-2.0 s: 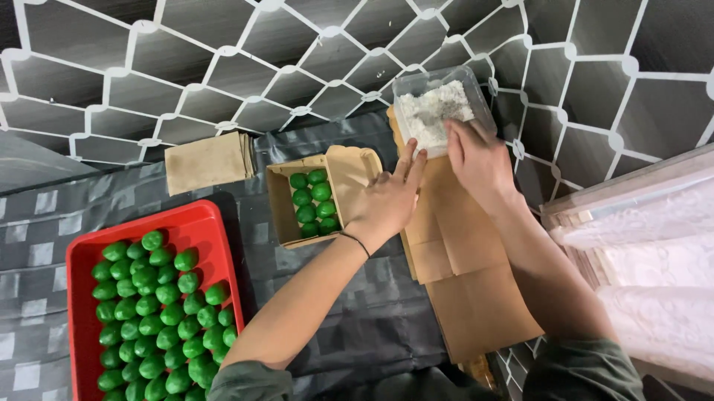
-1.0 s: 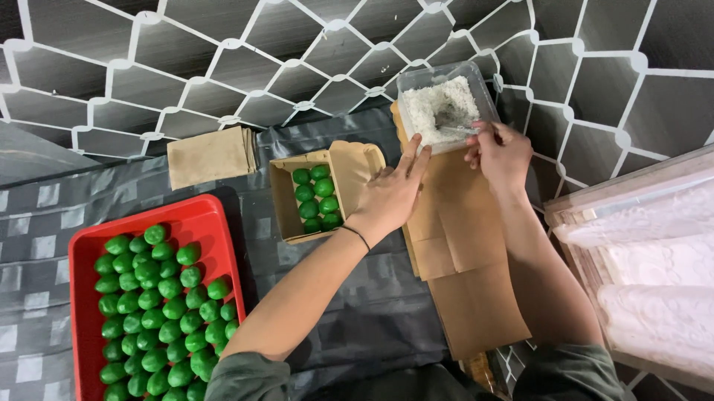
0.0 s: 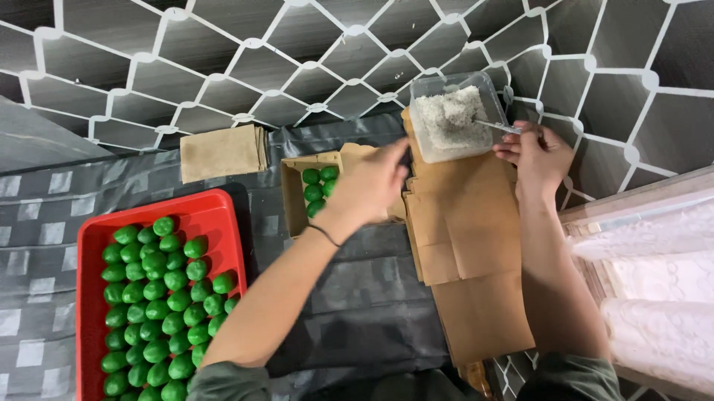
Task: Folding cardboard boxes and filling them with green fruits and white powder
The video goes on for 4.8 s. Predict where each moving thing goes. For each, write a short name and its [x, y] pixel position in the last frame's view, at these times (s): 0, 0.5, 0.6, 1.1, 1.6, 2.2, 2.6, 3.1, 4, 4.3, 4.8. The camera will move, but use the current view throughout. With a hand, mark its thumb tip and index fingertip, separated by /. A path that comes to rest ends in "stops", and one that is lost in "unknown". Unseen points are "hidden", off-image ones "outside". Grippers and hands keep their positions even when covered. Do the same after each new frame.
metal spoon: [491, 125] [490, 124] [485, 125] [481, 125] [483, 123] [407, 138] [333, 173] [306, 175] [276, 185] [278, 190] [282, 197]
left hand: [402, 174]/[407, 144] [288, 178]/[275, 158] [288, 180]/[278, 160] [278, 183]/[276, 173] [280, 181]/[274, 189] [277, 182]/[272, 180] stops
right hand: [526, 129]/[516, 125] [524, 129]/[515, 125] [520, 128]/[512, 125] [519, 129]/[507, 126] [523, 126]/[512, 123] [447, 126]/[439, 131] [359, 155]/[353, 158] [313, 160]/[309, 167] [273, 179]/[277, 185] [276, 180]/[279, 184] [283, 183]/[289, 192]

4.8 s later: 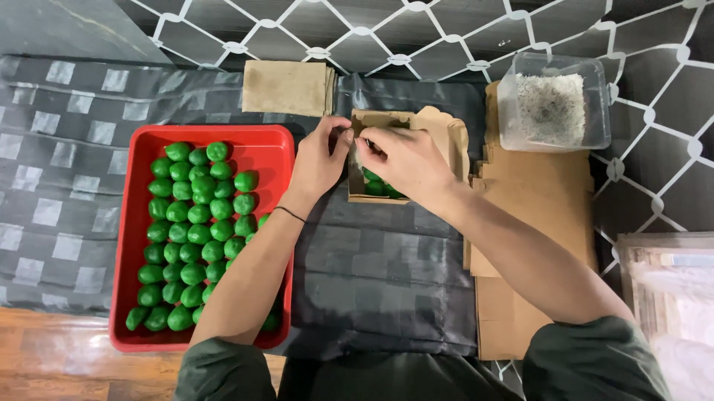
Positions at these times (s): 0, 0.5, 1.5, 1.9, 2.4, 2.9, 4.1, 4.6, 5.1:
metal spoon: [360, 150] [368, 153] [367, 162] [375, 139] [368, 137] [367, 139] [381, 131] [385, 130] [474, 116]
right hand: [366, 136]/[369, 148] [375, 142]/[375, 149] [377, 148]/[378, 156] [386, 130]/[386, 137] [374, 126]/[375, 130] [374, 134]/[373, 137] [393, 117]/[392, 129] [394, 117]/[395, 132] [530, 96]/[516, 103]

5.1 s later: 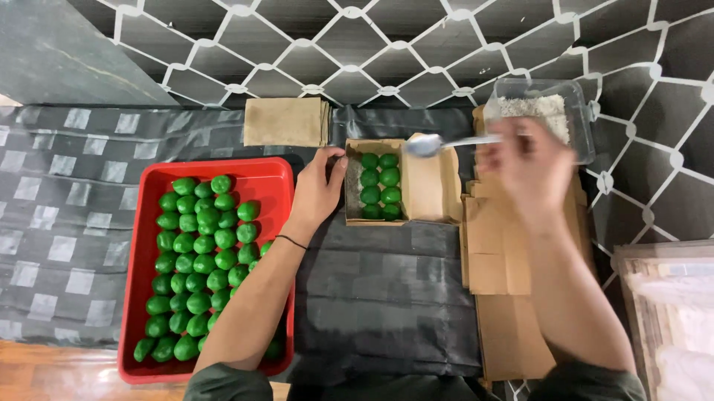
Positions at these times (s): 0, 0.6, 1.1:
metal spoon: [457, 143] [552, 149] [552, 149]
left hand: [343, 161]/[342, 153] [375, 143]/[374, 138] [356, 144]/[355, 151]
right hand: [507, 122]/[496, 129] [570, 160]/[602, 142] [438, 227]/[443, 206]

